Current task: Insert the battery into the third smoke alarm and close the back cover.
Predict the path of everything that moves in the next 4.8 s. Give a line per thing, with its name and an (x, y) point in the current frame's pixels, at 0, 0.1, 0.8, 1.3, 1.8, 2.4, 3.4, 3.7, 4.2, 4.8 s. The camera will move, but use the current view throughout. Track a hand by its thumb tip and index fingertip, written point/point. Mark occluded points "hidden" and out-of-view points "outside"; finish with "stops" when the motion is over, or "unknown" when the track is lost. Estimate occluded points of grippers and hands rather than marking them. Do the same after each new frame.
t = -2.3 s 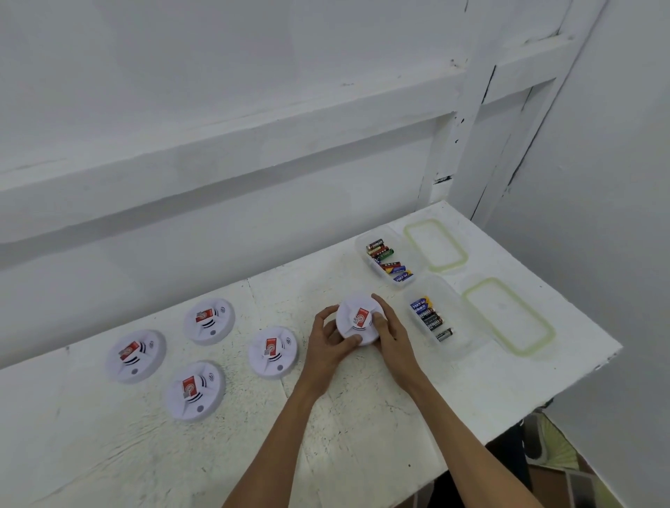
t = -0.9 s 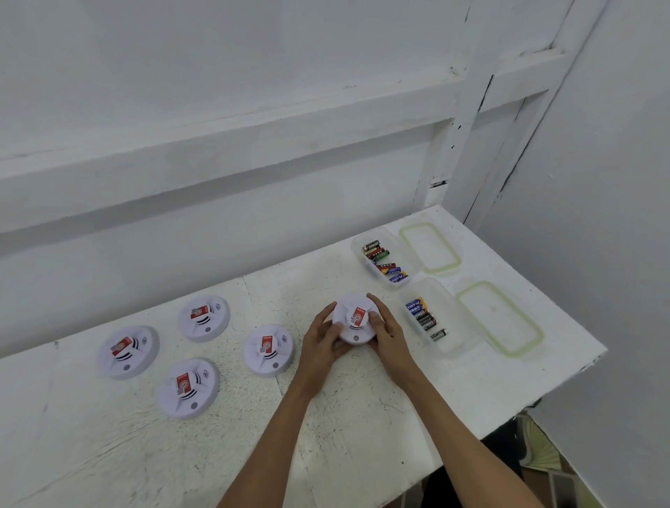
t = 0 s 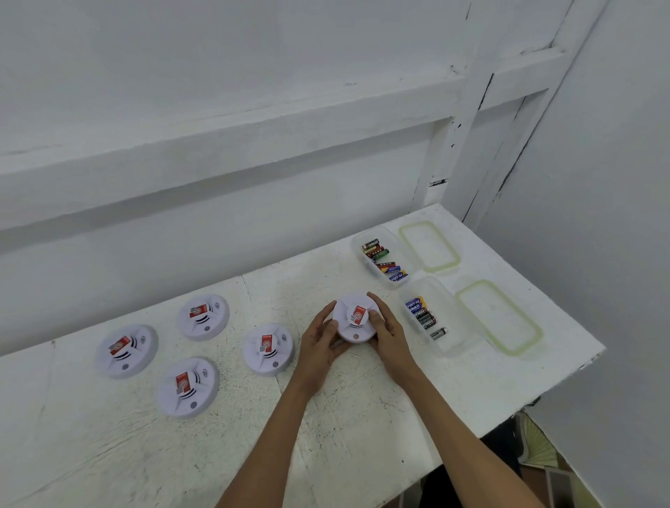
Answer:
white round smoke alarm: (356, 317) (356, 317) (357, 317) (357, 318) (356, 317) (357, 318) (345, 305) (295, 282) (270, 293) (269, 291)
left hand: (334, 322)/(336, 307) (334, 322)/(337, 307) (334, 322)/(336, 307) (334, 322)/(336, 307) (335, 321)/(336, 306) (335, 321)/(336, 306) (327, 310)/(326, 294) (275, 293)/(278, 280) (251, 308)/(261, 293) (240, 307)/(239, 291)
right hand: (372, 312)/(367, 296) (372, 312)/(367, 297) (372, 312)/(367, 296) (372, 312)/(367, 296) (372, 312)/(367, 296) (372, 312)/(368, 297) (360, 295)/(357, 295) (308, 270)/(302, 276) (288, 284)/(291, 287) (277, 288)/(271, 281)

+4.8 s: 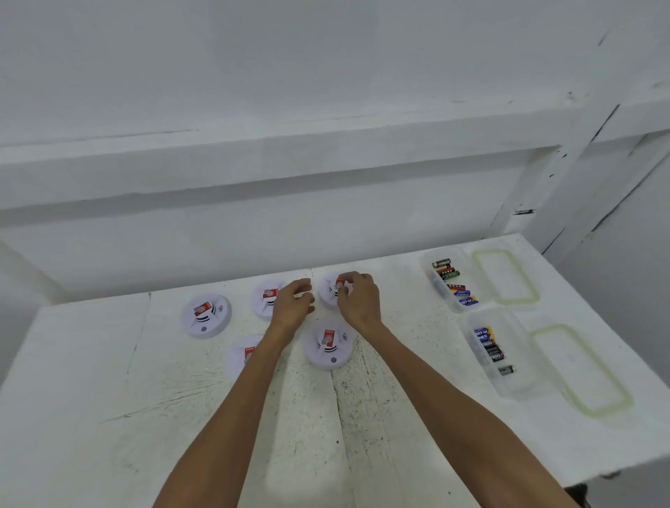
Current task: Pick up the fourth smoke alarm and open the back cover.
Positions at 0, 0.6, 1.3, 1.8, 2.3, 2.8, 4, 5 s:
white round smoke alarm: (245, 356) (255, 355) (254, 348) (301, 323) (386, 317) (397, 343) stops
white alarm back cover: hidden hidden hidden (297, 326) (390, 315) (402, 343) (404, 342) (407, 339)
left hand: (307, 298)/(308, 283) (240, 354)/(231, 331) (257, 379)/(218, 334) (269, 317)/(297, 324) (368, 307)/(394, 307) (396, 330)/(401, 327) (383, 333)/(405, 337) (387, 333)/(403, 324)
right hand: (345, 288)/(340, 279) (253, 381)/(256, 324) (257, 377)/(263, 316) (312, 307)/(313, 314) (415, 314)/(413, 317) (421, 353)/(430, 351) (401, 367)/(424, 341) (391, 354)/(420, 337)

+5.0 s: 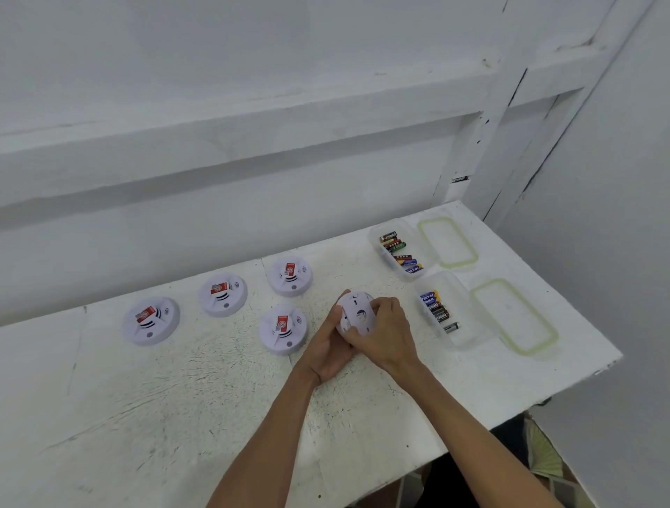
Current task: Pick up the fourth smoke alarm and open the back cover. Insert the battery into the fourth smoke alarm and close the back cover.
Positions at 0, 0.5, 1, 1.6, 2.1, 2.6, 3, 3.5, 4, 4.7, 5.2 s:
white round smoke alarm: (356, 315) (351, 316) (342, 310) (350, 317) (357, 308) (363, 311) stops
white alarm back cover: (359, 313) (368, 305) (381, 315) hidden hidden hidden (384, 331) stops
black AA battery: hidden (349, 301) (338, 297) (357, 304) (370, 305) (376, 309) (376, 313) (365, 308) (406, 287) (438, 318) (457, 337)
black AA battery: hidden (350, 308) (339, 303) (354, 310) (363, 307) (370, 310) (369, 313) (360, 311) (365, 309) (366, 309) (367, 314)
left hand: (339, 310)/(355, 300) (333, 304)/(352, 302) (316, 308)/(344, 307) (335, 306)/(354, 302) (348, 313)/(353, 301) (359, 313)/(356, 298) stops
right hand: (344, 329)/(371, 309) (358, 326)/(385, 308) (379, 318)/(392, 293) (371, 306)/(367, 308) (377, 311)/(384, 301) (379, 313)/(379, 300) (374, 302)/(379, 297) (367, 294)/(374, 290) (414, 281)/(413, 271) (450, 306)/(455, 311) (371, 320)/(366, 309)

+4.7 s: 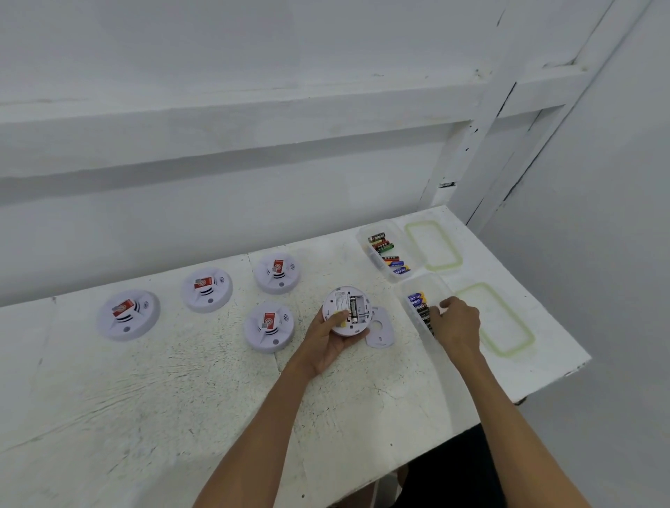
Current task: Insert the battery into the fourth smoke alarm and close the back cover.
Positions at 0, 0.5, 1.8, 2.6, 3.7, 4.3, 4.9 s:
black AA battery: (424, 319) (441, 338) stops
black AA battery: (354, 308) (355, 314) (359, 305) (436, 323) (438, 331) stops
blue and yellow AA battery: hidden hidden hidden hidden hidden (400, 255) (364, 298)
right hand: (436, 307)/(440, 313) (360, 320)/(355, 308) (364, 312)/(359, 299) (445, 312)/(446, 321) (402, 265)/(406, 263) (400, 253)/(402, 255) (358, 293)/(373, 287)

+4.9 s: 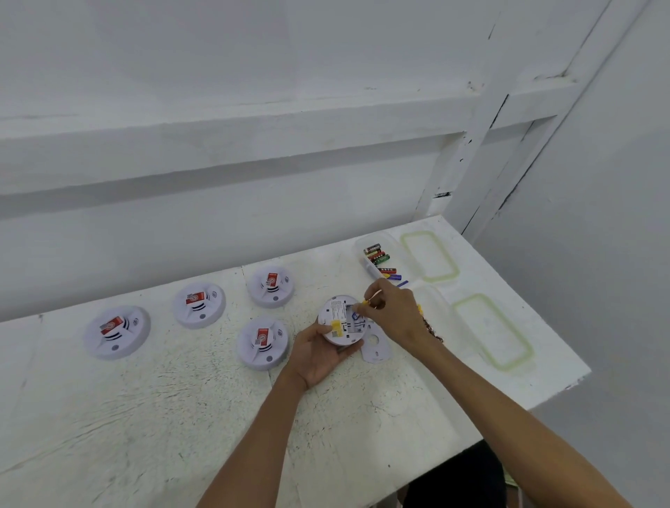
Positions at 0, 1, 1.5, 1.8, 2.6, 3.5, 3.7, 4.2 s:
blue and yellow AA battery: hidden hidden hidden hidden (370, 266) (347, 322) (346, 316) (347, 313)
right hand: (353, 308)/(368, 302) (370, 301)/(369, 298) (405, 275)/(400, 269) (395, 279)/(398, 273) (372, 265)/(380, 263) (344, 336)/(347, 313) (343, 331)/(353, 287) (342, 325)/(349, 302)

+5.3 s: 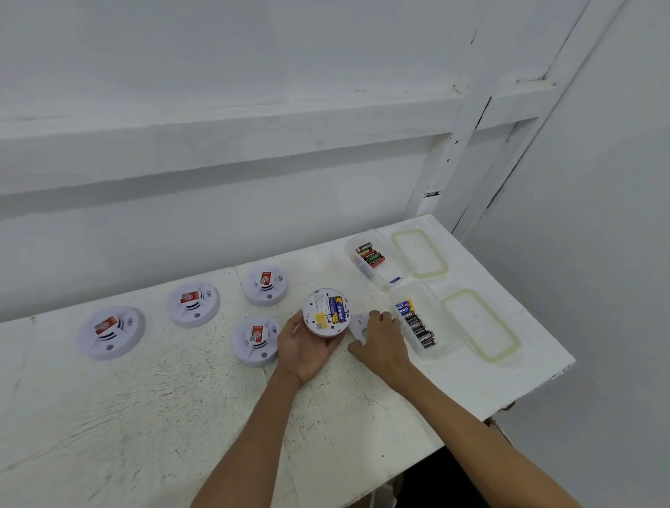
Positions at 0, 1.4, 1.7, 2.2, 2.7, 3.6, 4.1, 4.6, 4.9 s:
white round smoke alarm: (327, 312) (330, 319) (333, 319) (334, 319) (334, 318) (337, 318) (338, 316) (350, 304) (349, 315)
white alarm back cover: (360, 327) (331, 318) (333, 317) (334, 317) (335, 317) (336, 317) (338, 313) hidden hidden
left hand: (305, 313)/(326, 308) (310, 309)/(336, 310) (323, 320)/(339, 312) (327, 319)/(330, 308) (328, 312)/(330, 305) (330, 317)/(330, 303) (313, 314)/(335, 309) (337, 320)/(343, 313) (328, 312)/(344, 313)
right hand: (353, 342)/(371, 323) (335, 336)/(333, 305) (335, 333)/(336, 296) (334, 345)/(347, 302) (334, 344)/(348, 305) (333, 345)/(353, 310) (335, 341)/(339, 308) (366, 295)/(356, 299) (368, 298)/(355, 297)

